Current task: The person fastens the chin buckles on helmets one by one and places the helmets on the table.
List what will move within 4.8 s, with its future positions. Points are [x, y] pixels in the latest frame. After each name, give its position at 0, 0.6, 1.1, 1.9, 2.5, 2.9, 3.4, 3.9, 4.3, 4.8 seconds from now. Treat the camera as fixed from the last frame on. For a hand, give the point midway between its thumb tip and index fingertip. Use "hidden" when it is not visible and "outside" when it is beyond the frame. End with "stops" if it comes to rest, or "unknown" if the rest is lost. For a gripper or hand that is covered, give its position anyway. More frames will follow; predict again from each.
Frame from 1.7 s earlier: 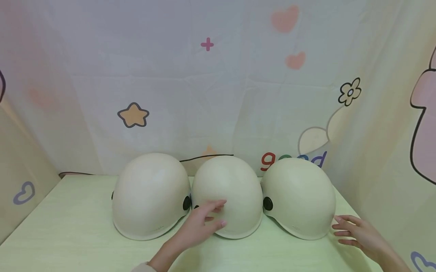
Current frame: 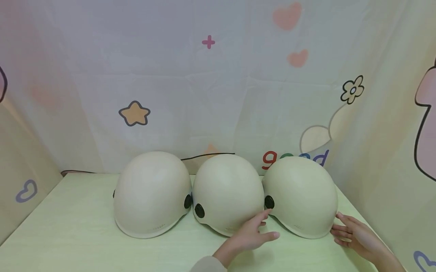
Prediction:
cream helmet with chin strap: [301, 196] [301, 196] [301, 196] [304, 198] [309, 195] [311, 193] [310, 191] [310, 189] [307, 188] [306, 192]
left hand: [274, 215] [277, 214] [279, 210] [283, 206] [292, 205] [292, 203] [291, 203] [285, 202] [282, 197] [284, 194]
right hand: [329, 210] [329, 209] [330, 209] [330, 212] [337, 207] [338, 205] [337, 204] [337, 197] [333, 192] [323, 191]

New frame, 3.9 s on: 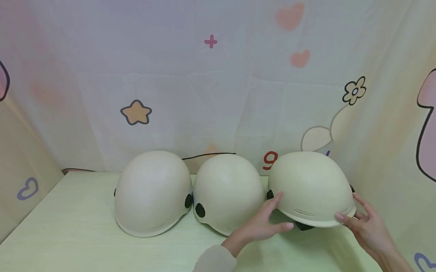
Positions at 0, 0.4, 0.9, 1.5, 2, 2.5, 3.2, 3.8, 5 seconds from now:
cream helmet with chin strap: [311, 190] [308, 189] [307, 193] [301, 199] [302, 204] [306, 207] [317, 216] [314, 208] [316, 210]
left hand: [285, 202] [283, 197] [285, 195] [281, 193] unknown
right hand: [338, 198] [335, 193] [324, 192] [315, 205] [321, 215] [319, 219] [307, 251] [301, 237] [344, 187]

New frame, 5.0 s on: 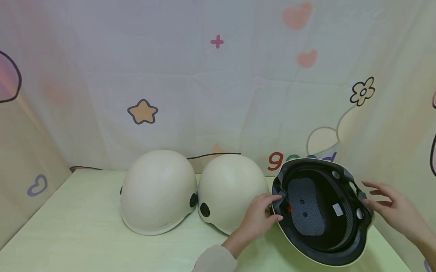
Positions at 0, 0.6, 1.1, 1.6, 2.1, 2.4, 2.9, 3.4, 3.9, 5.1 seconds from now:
right hand: [350, 190] [359, 198] [373, 222] [374, 220] [340, 212] [339, 225] [330, 237] [327, 237] [334, 220] [349, 228]

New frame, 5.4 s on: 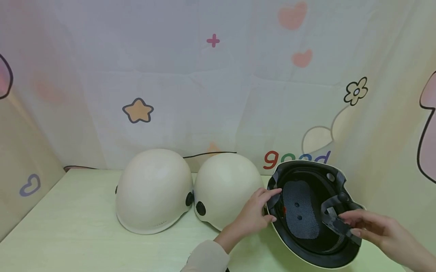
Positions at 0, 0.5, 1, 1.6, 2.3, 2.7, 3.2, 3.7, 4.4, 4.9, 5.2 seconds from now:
right hand: [339, 218] [318, 227] [315, 234] [316, 238] [316, 236] [307, 224] [298, 220] [299, 215] [297, 210] stops

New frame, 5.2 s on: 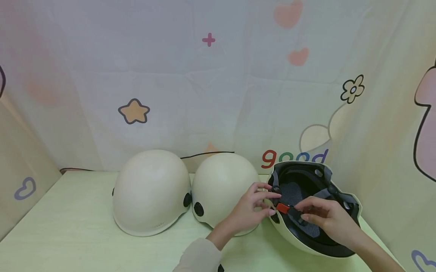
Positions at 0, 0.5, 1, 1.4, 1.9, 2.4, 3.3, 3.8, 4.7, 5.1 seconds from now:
left hand: [276, 198] [276, 201] [277, 201] [278, 201] [280, 202] [280, 203] [284, 205] [283, 203] [282, 201] [283, 199]

